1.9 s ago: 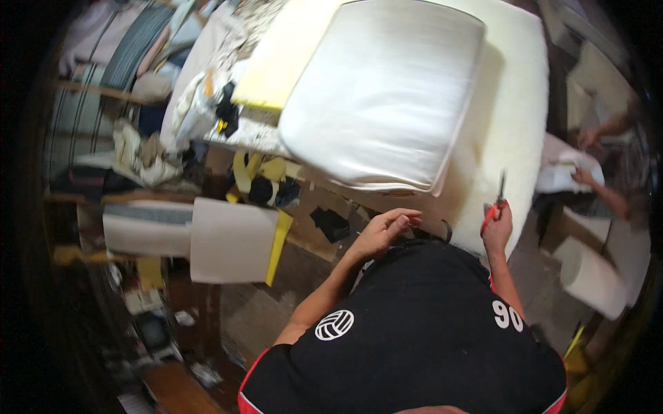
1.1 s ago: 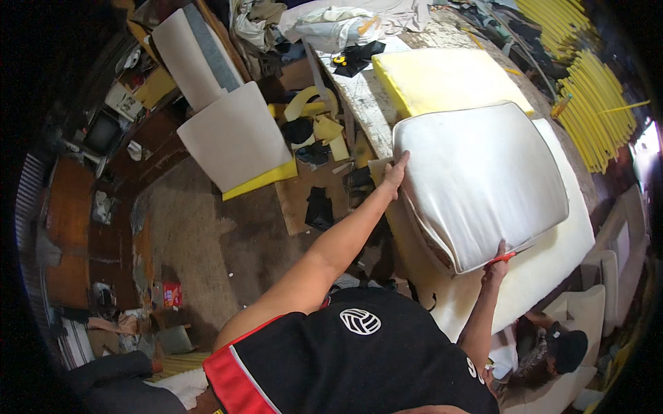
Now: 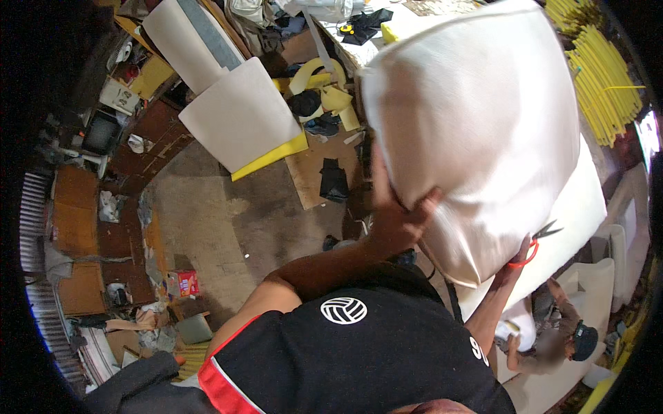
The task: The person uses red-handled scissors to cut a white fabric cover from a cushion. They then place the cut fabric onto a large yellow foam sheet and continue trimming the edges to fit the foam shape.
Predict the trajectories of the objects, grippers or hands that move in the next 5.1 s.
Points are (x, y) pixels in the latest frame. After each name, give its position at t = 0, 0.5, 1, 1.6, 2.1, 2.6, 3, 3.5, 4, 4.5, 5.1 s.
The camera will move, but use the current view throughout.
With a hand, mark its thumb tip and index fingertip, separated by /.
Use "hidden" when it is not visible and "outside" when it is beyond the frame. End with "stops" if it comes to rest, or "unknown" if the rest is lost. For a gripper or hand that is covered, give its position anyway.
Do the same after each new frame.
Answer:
white fabric-covered cushion: (474, 140) (253, 170) (240, 219) (226, 257) (245, 294) (244, 325) (213, 303) (204, 262) (178, 252) (151, 260) (138, 281)
red-handled scissors: (531, 243) (410, 150) (335, 135) (259, 164) (204, 234) (214, 288) (217, 300) (222, 304) (208, 300) (177, 305) (172, 302)
left hand: (432, 193)/(380, 142) (233, 185)/(217, 180) (228, 237)/(216, 250) (245, 300)/(271, 326) (287, 315)/(333, 321) (296, 325)/(343, 309) (263, 287)/(300, 254) (251, 230)/(270, 189) (207, 206)/(219, 221) (175, 230)/(179, 256) (149, 258)/(160, 277)
right hand: (528, 236)/(523, 223) (389, 156)/(401, 146) (330, 142)/(328, 151) (249, 171)/(255, 173) (212, 239)/(225, 234) (216, 287)/(223, 279) (222, 298)/(222, 288) (222, 297)/(218, 291) (207, 291)/(209, 291) (177, 299)/(180, 295) (173, 302)/(177, 295)

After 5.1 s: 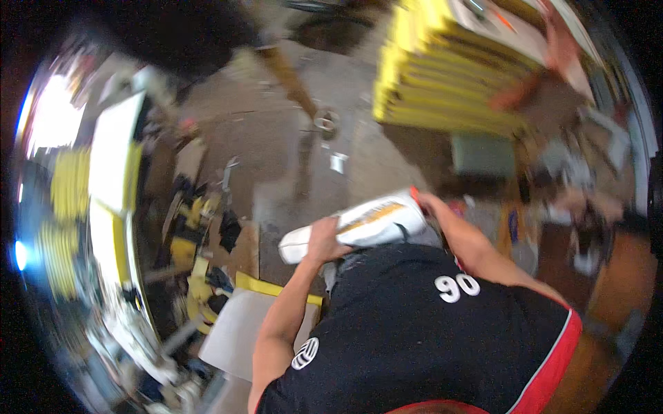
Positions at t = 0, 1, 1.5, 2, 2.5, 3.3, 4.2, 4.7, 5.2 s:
white fabric-covered cushion: (357, 226) (324, 201) (277, 247) (293, 250) (262, 252) (255, 250) hidden hidden (228, 244)
red-handled scissors: (414, 193) (449, 177) (467, 171) (459, 169) (401, 179) (348, 187) (269, 182) (255, 167) (232, 158)
small pale-green stool: (483, 155) (483, 155) (483, 155) (467, 159) (413, 165) (348, 163) (335, 171) stops
left hand: (350, 246)/(339, 221) (317, 241)/(290, 232) (263, 303)/(247, 303) (288, 306)/(267, 311) (255, 298)/(233, 308) (253, 283)/(230, 290) unknown
right hand: (404, 193)/(409, 199) (453, 177)/(457, 174) (464, 163)/(464, 162) (460, 168)/(461, 164) (400, 179)/(401, 173) (347, 186)/(351, 182) (266, 191)/(273, 189) (246, 174)/(254, 173) (233, 162)/(237, 167)

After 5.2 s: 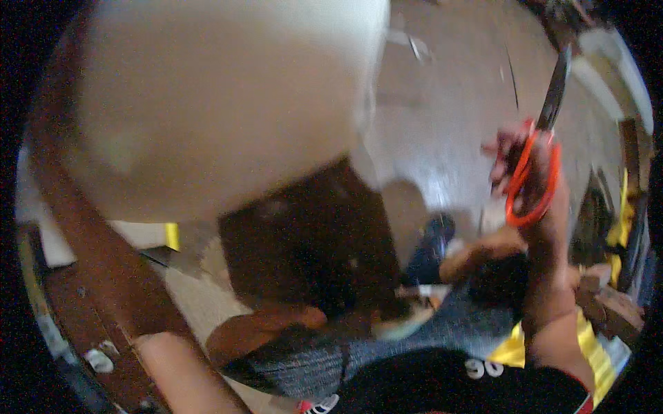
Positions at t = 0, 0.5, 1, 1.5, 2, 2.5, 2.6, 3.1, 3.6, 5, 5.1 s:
white fabric-covered cushion: (223, 98) (205, 302) (312, 317) (303, 289) (301, 306) (320, 294) (323, 288) (365, 321) (406, 324) (434, 334) (434, 334)
red-handled scissors: (542, 140) (457, 203) (493, 189) (479, 189) (453, 333) (508, 263) (497, 280) (489, 349) (484, 345) (488, 333) (488, 333)
left hand: (133, 50)/(103, 52) (150, 254)/(115, 170) outside (219, 345)/(180, 328) (209, 331)/(154, 314) (360, 259)/(88, 212) (379, 266)/(102, 189) (401, 287)/(511, 282) (413, 298)/(562, 292) (449, 314)/(569, 324) (449, 314)/(569, 324)
right hand: (536, 142)/(500, 140) (451, 192)/(415, 203) (447, 215)/(438, 201) (466, 199)/(456, 202) (456, 344)/(472, 313) (473, 302)/(472, 259) (471, 314)/(463, 271) (475, 398)/(453, 338) (474, 374)/(457, 355) (467, 368)/(476, 342) (467, 368)/(476, 342)

